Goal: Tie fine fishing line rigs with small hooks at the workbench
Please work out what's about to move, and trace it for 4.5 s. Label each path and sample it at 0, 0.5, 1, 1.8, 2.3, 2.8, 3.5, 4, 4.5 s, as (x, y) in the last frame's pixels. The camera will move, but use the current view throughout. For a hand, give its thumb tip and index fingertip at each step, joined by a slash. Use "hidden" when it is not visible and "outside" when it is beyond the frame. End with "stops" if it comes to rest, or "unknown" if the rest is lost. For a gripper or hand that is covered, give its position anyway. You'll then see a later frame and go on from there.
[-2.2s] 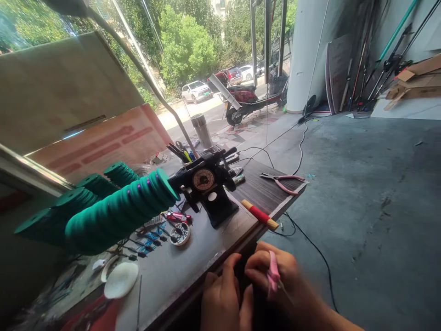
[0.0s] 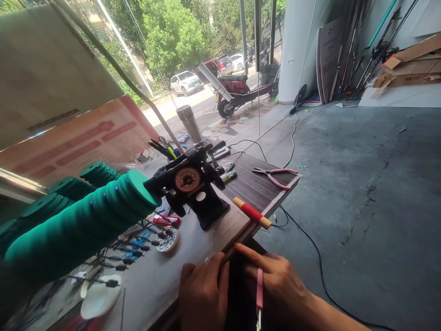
pink-handled scissors: (260, 302) (259, 301) (261, 297) (258, 308) (258, 302) (258, 194) (252, 193) stops
left hand: (223, 264)/(225, 255) (222, 263)/(226, 258) (221, 262)/(228, 263) (229, 300)/(233, 307) (232, 306)/(236, 311) outside outside outside unknown
right hand: (250, 274)/(247, 285) (250, 274)/(248, 287) (250, 279)/(250, 286) (258, 326)/(276, 321) (255, 307)/(273, 321) (266, 195)/(269, 198) (256, 195)/(266, 199) (254, 196)/(265, 198) (253, 197)/(262, 197)

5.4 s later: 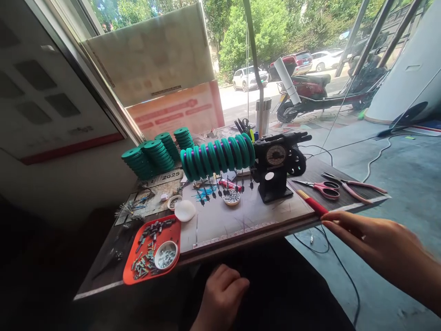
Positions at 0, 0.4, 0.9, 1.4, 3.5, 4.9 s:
pink-handled scissors: (319, 188) (319, 188) (316, 185) (311, 234) hidden (292, 243)
left hand: (248, 284)/(254, 285) (291, 305)/(290, 319) (268, 229)/(281, 215) (292, 244)/(299, 210) (282, 217)/(290, 222) (282, 217)/(286, 220)
right hand: (326, 220)/(321, 222) (347, 204)/(341, 205) (326, 183)/(326, 180) (301, 236)/(309, 238) unknown

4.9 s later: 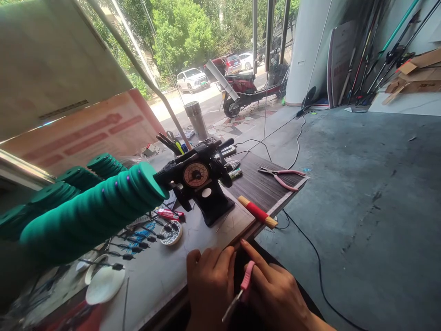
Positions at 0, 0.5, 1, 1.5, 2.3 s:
pink-handled scissors: (242, 289) (242, 286) (240, 284) (239, 283) (255, 296)
left hand: (229, 252)/(235, 251) (226, 257)/(232, 255) (224, 256)/(230, 255) (223, 256)/(229, 255) (228, 283)/(232, 287)
right hand: (250, 279)/(243, 278) (250, 277)/(247, 282) (252, 277)/(246, 279) (253, 276)/(246, 279) (262, 304)/(271, 314)

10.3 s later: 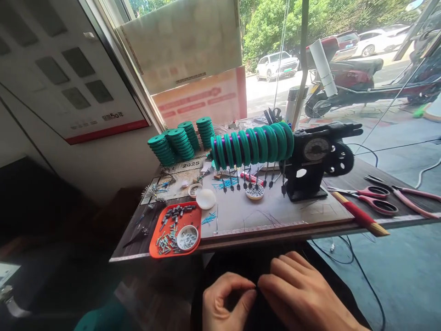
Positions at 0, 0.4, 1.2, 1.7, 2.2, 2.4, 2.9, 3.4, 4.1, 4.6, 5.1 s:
left hand: (256, 288)/(256, 292) (257, 290)/(257, 293) (253, 289)/(254, 292) (252, 289)/(254, 294) (251, 289)/(253, 296) (251, 290)/(252, 296) (251, 289)/(253, 298) (250, 289)/(252, 298) (249, 290)/(252, 302) stops

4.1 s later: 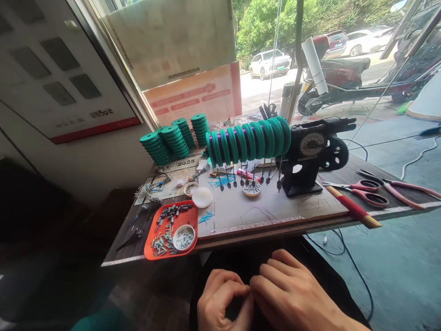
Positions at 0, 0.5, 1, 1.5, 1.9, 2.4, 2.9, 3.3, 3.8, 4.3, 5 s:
left hand: (248, 289)/(251, 301) (247, 290)/(251, 302) (248, 292)/(251, 304) (246, 291)/(251, 303) (245, 290)/(250, 302) (243, 289)/(251, 302) (241, 289)/(250, 303) (239, 287)/(249, 299) (238, 267)/(246, 280) (238, 263)/(244, 274) (239, 263)/(244, 273)
right hand: (262, 277)/(263, 301) (261, 276)/(263, 301) (261, 279)/(264, 303) (260, 275)/(263, 301) (260, 278)/(263, 302) (261, 275)/(264, 301) (259, 277)/(263, 304) (261, 273)/(259, 296) (258, 259)/(256, 278) (256, 255)/(252, 268) (256, 255)/(251, 268)

